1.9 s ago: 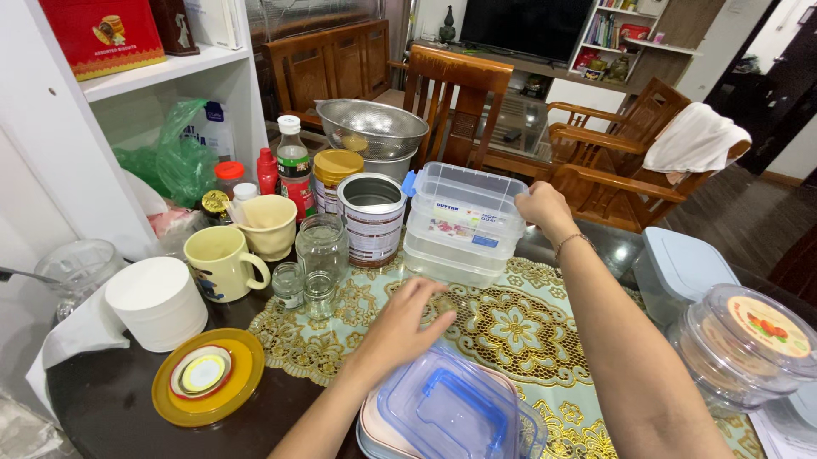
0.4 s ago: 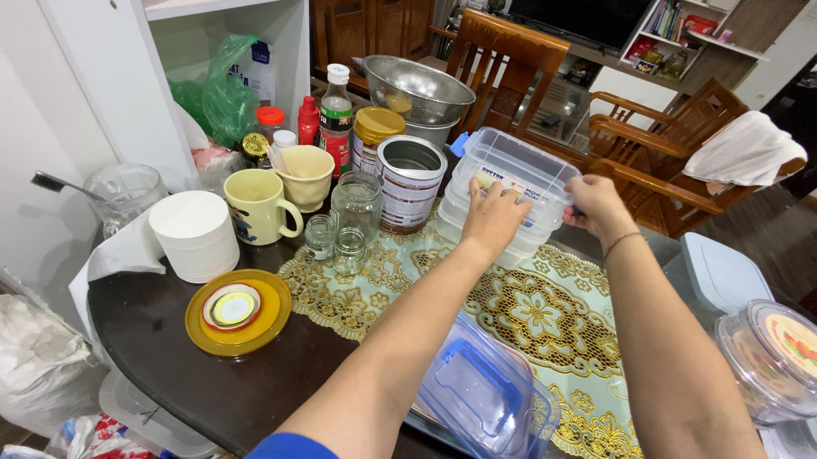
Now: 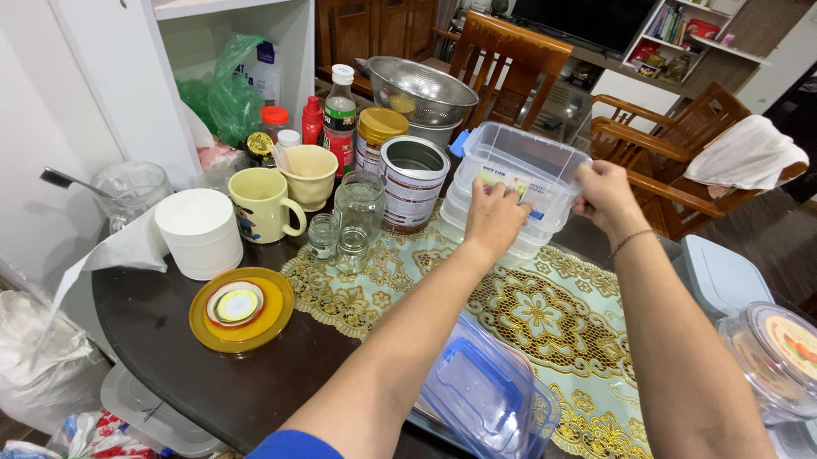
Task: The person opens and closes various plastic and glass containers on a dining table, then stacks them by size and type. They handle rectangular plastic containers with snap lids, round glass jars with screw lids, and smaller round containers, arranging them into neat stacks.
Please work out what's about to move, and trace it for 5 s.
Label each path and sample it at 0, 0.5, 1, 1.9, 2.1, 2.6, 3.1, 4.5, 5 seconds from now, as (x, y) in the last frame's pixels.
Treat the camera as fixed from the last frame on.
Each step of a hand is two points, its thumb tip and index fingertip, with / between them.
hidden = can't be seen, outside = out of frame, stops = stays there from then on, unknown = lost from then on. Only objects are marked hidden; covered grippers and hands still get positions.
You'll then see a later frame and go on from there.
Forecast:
clear plastic box with blue latches: (520, 177) (641, 184) (647, 346) (621, 376) (629, 374) (644, 372) (682, 450) (639, 410) (627, 407)
translucent blue lid with handle: (485, 390) (485, 390) (485, 390) (493, 396) (514, 387) (526, 369) (661, 390) (651, 374) (638, 369)
left hand: (521, 220)/(521, 217) (522, 217)/(517, 207) (525, 305)/(521, 275) (454, 448)/(518, 365) (475, 441)/(534, 351) (493, 428)/(543, 337) (632, 425)/(649, 365) (615, 334)/(594, 312) (596, 327)/(581, 306)
right hand: (580, 174)/(575, 177) (720, 210)/(711, 203) (724, 378)/(714, 361) (707, 418)/(732, 390) (740, 446)/(776, 408) (692, 421)/(696, 406) outside/(793, 431) (739, 409)/(735, 398) (721, 407)/(722, 403)

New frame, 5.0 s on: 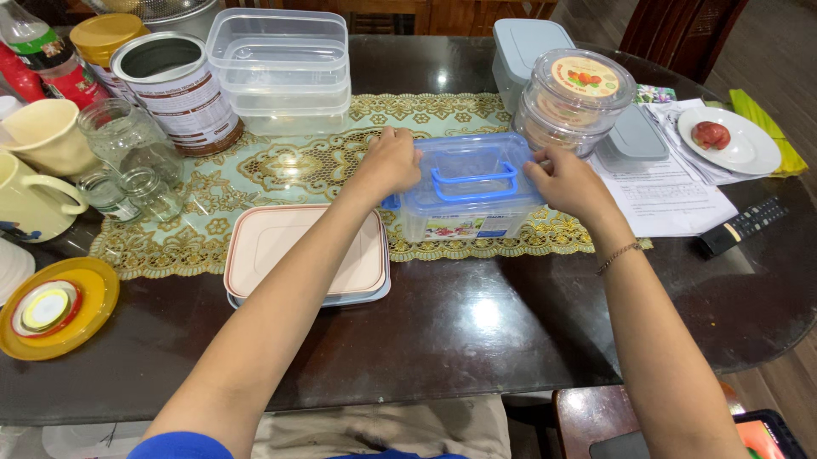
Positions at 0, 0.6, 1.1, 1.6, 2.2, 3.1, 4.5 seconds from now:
left hand: (419, 155)/(404, 143) (416, 159)/(401, 140) (414, 153)/(397, 136) (414, 155)/(402, 142) (498, 229)/(509, 145) (480, 233)/(519, 177) (482, 149)/(487, 135)
right hand: (527, 168)/(534, 165) (522, 169)/(521, 144) (524, 166)/(522, 181) (519, 168)/(532, 185) (531, 159)/(522, 158) (533, 171)/(521, 161) (520, 172)/(518, 169)

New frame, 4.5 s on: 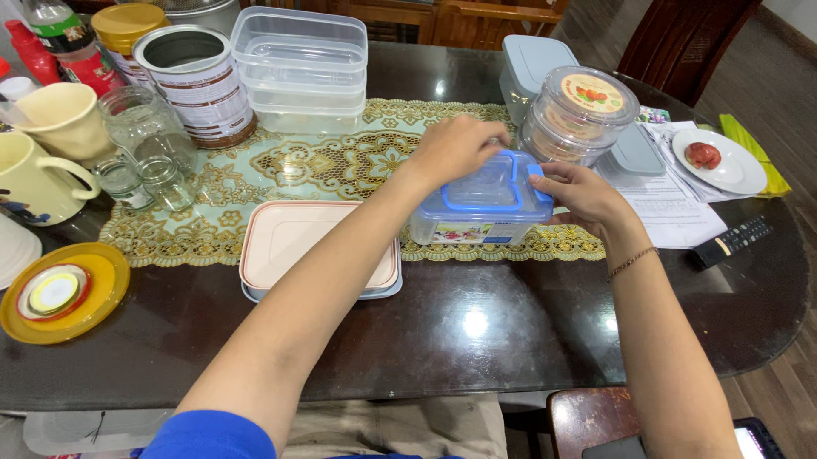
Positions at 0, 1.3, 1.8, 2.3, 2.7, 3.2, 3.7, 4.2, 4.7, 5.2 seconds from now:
clear plastic box with blue latches: (477, 217) (467, 219) (472, 217) (476, 225) (495, 202) (512, 155) outside (707, 157) (617, 251) (615, 246)
translucent blue lid with handle: (483, 185) (470, 187) (474, 186) (486, 196) (506, 181) (525, 133) outside (751, 146) (638, 235) (635, 228)
left hand: (499, 156)/(503, 143) (429, 173)/(409, 174) (423, 169)/(401, 176) (434, 165)/(430, 159) (449, 135)/(447, 129) (465, 56)/(462, 50) (483, 88)/(473, 78) (465, 129)/(460, 116) (441, 144)/(440, 128) (350, 153)/(351, 133)
right hand: (533, 179)/(529, 177) (474, 200)/(487, 170) (525, 172)/(531, 148) (553, 200)/(539, 200) (583, 198)/(576, 176) (598, 163)/(588, 139) (729, 22)/(698, 17) (800, 194)/(773, 179) (684, 278)/(686, 271) (657, 251)/(687, 230)

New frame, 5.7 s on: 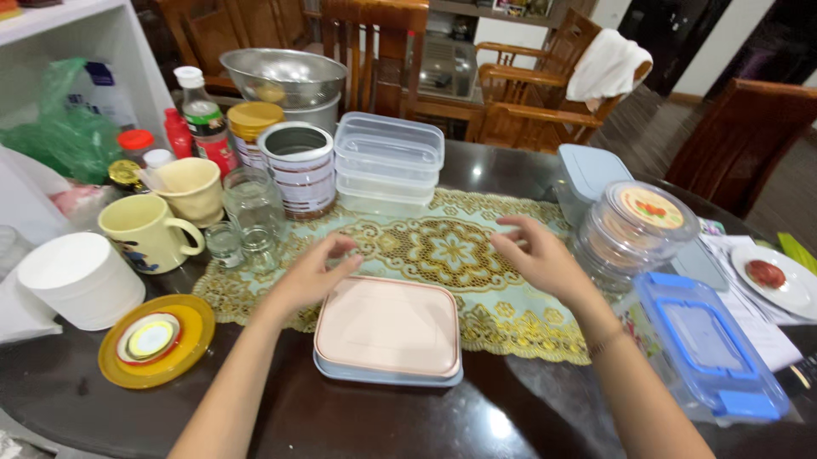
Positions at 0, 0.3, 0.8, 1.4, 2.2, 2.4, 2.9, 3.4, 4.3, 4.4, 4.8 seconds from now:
clear rectangular plastic container: (389, 150) (389, 150) (386, 152) (391, 154) (382, 153) (382, 155) (383, 154) (385, 155) (398, 155) (398, 160) (406, 148)
left hand: (357, 261)/(353, 247) (344, 255)/(342, 244) (340, 251)/(336, 236) (392, 185)/(380, 153) (428, 185)/(431, 184) (428, 180)/(431, 180) (433, 188)/(429, 185) (424, 189)/(429, 181) (446, 182)/(434, 172) (445, 188)/(434, 177) (441, 201)/(445, 188)
right hand: (494, 239)/(498, 222) (440, 163)/(450, 176) (431, 164)/(433, 179) (439, 168)/(435, 176) (434, 172)/(422, 184) (434, 170)/(425, 185) (433, 179)/(423, 188) (438, 177)/(431, 187) (467, 182)/(454, 185) (482, 169)/(466, 173) (450, 164)/(454, 145)

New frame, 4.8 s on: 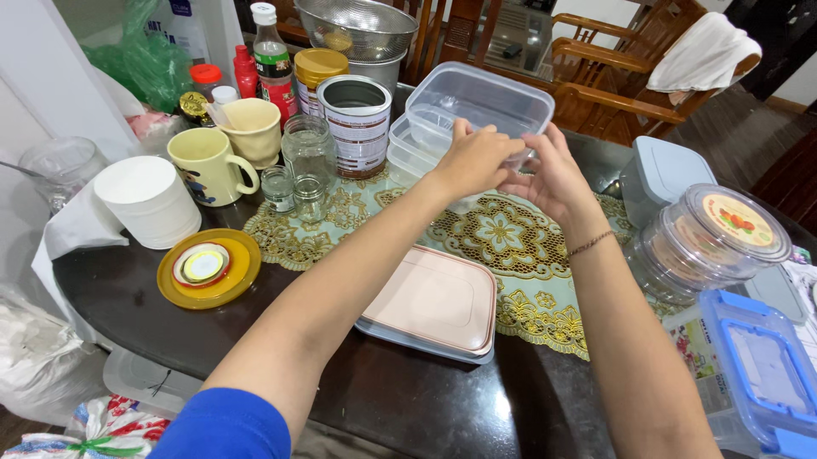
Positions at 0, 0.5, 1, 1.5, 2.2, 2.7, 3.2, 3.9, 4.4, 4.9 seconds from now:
clear rectangular plastic container: (479, 112) (561, 208) (579, 286) (575, 284) (568, 301) stops
pale pink rectangular lid: (425, 298) (431, 296) (431, 292) (470, 272) (664, 264) (597, 261) (577, 266) (574, 269) stops
left hand: (507, 174)/(515, 161) (451, 347)/(501, 263) (434, 348)/(474, 278) (474, 333)/(526, 248) (585, 208)/(605, 209) (551, 239)/(540, 213) (538, 246)/(522, 220) (536, 252)/(527, 231) (523, 252)/(521, 236) (511, 250)/(512, 234)
right hand: (527, 134)/(533, 115) (626, 240)/(612, 218) (654, 308)/(633, 305) (658, 303)/(671, 282) (709, 309)/(694, 303) (662, 286)/(656, 276) (639, 281)/(643, 269) (634, 281)/(642, 264) (638, 277)/(646, 264) (617, 284)/(647, 267)

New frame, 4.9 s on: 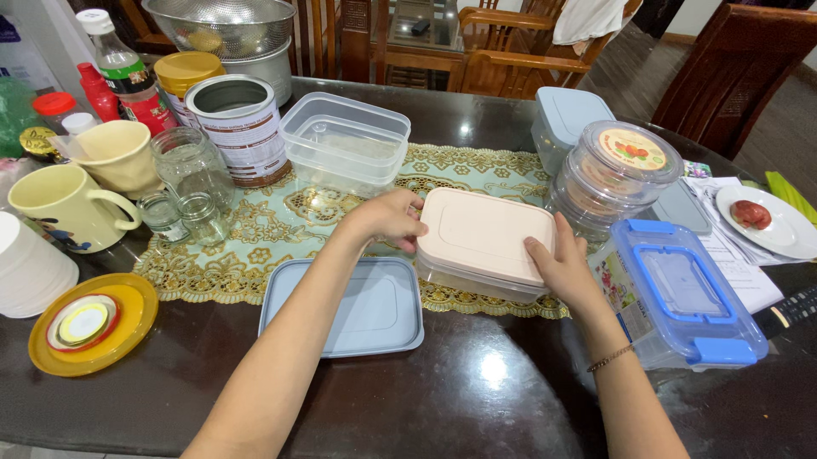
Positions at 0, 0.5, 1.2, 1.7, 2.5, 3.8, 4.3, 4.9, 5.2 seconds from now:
left hand: (424, 230)/(425, 214) (464, 192)/(421, 181) (468, 191)/(438, 177) (454, 189)/(438, 190) (471, 205)/(454, 186) (501, 297)/(524, 247) (502, 298)/(526, 247) (477, 298)/(506, 239) (479, 293)/(506, 240)
right hand: (530, 240)/(558, 216) (533, 245)/(554, 222) (523, 208)/(527, 213) (532, 206)/(529, 216) (530, 200)/(542, 209) (544, 229)/(544, 217) (550, 226)/(547, 226) (561, 231)/(558, 252) (560, 230)/(559, 244)

